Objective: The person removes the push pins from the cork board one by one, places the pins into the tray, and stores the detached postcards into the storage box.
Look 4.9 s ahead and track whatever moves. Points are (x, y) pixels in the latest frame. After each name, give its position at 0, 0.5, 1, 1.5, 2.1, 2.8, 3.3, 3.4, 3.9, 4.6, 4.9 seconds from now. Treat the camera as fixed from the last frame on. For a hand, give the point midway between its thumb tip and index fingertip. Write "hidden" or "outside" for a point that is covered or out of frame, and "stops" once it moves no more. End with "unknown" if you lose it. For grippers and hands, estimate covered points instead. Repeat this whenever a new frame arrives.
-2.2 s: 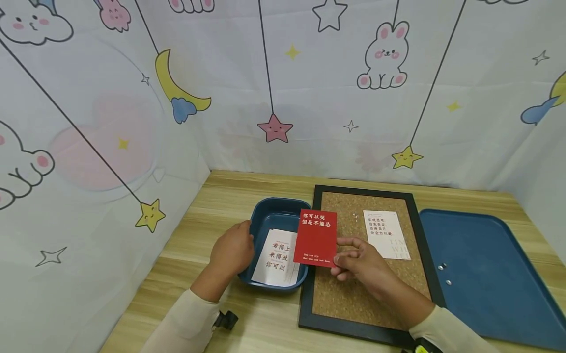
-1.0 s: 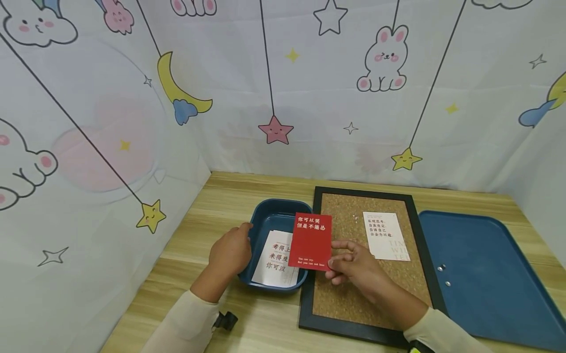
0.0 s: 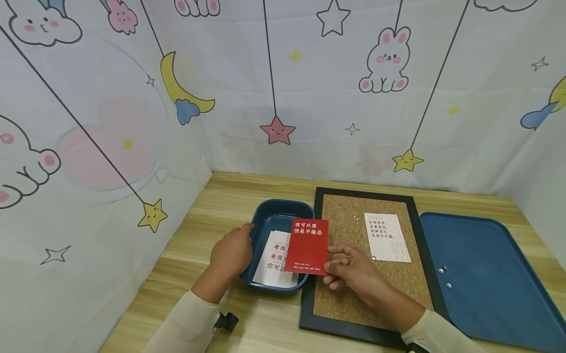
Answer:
red postcard with white text: (307, 246) (306, 246) (297, 250) (297, 250) (295, 251) (284, 250) stops
left hand: (247, 232) (247, 232) (247, 232) (247, 232) (247, 232) (248, 233) (256, 231) (257, 231) (272, 236) (299, 248) (308, 253)
right hand: (320, 256) (319, 257) (318, 258) (314, 260) (303, 268) (307, 266) (314, 265) (315, 264) (327, 260) (345, 255) (352, 254)

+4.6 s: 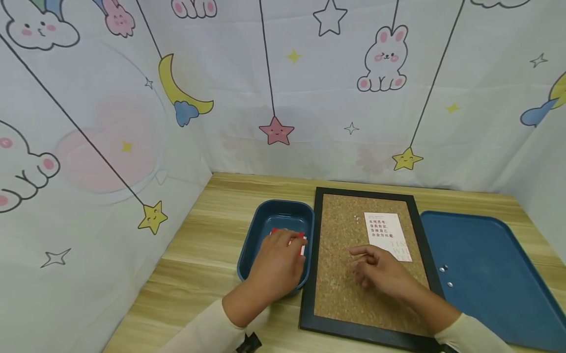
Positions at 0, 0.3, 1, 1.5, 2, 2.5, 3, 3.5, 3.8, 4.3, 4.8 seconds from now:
left hand: (299, 248) (308, 253) (321, 259) (330, 264) (335, 267) (341, 268) (344, 266) stops
right hand: (345, 255) (352, 254) (364, 251) (367, 252) (368, 256) (367, 258) (368, 258) (371, 259) (373, 259) (375, 258) (376, 253)

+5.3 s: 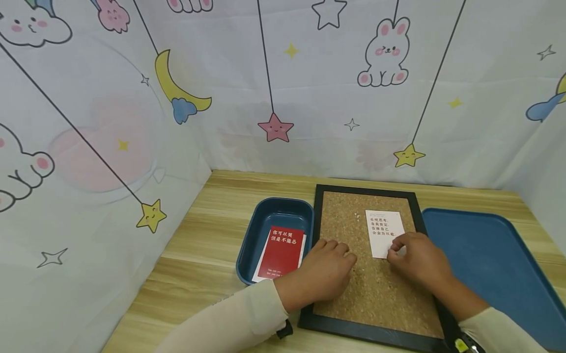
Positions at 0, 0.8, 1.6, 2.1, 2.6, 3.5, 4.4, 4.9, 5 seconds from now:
silver push pin: (390, 248) (407, 250) hidden hidden hidden hidden hidden hidden hidden
right hand: (385, 252) (401, 253) (418, 255) (426, 258) (433, 260) (412, 265) (415, 262) (432, 259) (433, 259)

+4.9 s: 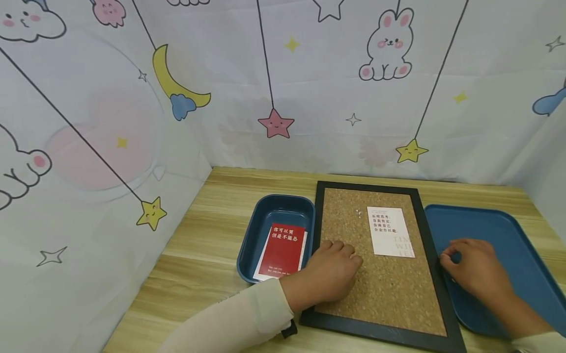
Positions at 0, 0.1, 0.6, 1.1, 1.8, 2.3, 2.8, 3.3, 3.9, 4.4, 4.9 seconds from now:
left hand: (349, 267) (349, 267) (355, 270) (363, 274) (367, 276) (369, 275) (369, 275) (368, 275) (369, 274) (364, 271) (354, 261)
right hand: (435, 256) (436, 256) (423, 253) (409, 253) (407, 256) (405, 256) (404, 255) (407, 249) (406, 244) (402, 243) (397, 245)

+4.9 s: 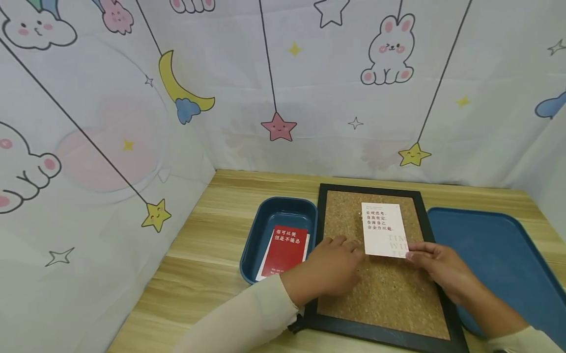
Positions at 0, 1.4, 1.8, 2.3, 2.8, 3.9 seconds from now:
white postcard with four lines of red text: (385, 230) (372, 237) (367, 236) (363, 236) (356, 236) (343, 239)
left hand: (356, 263) (327, 247) (316, 243) (304, 239) (298, 237) (287, 235)
right hand: (399, 248) (385, 260) (380, 260) (377, 259) (369, 259) (358, 262)

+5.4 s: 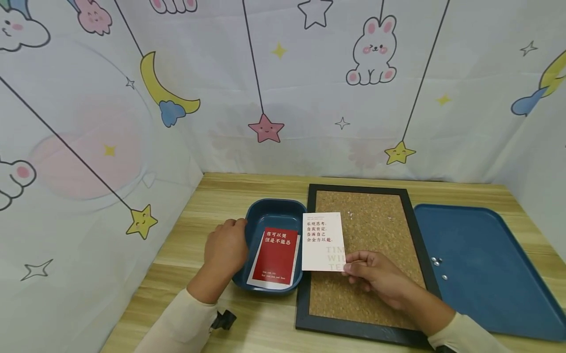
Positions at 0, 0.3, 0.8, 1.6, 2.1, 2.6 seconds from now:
white postcard with four lines of red text: (323, 241) (321, 242) (317, 244) (307, 247) (299, 251) (265, 257)
right hand: (338, 263) (337, 264) (332, 264) (322, 266) (315, 269) (315, 269)

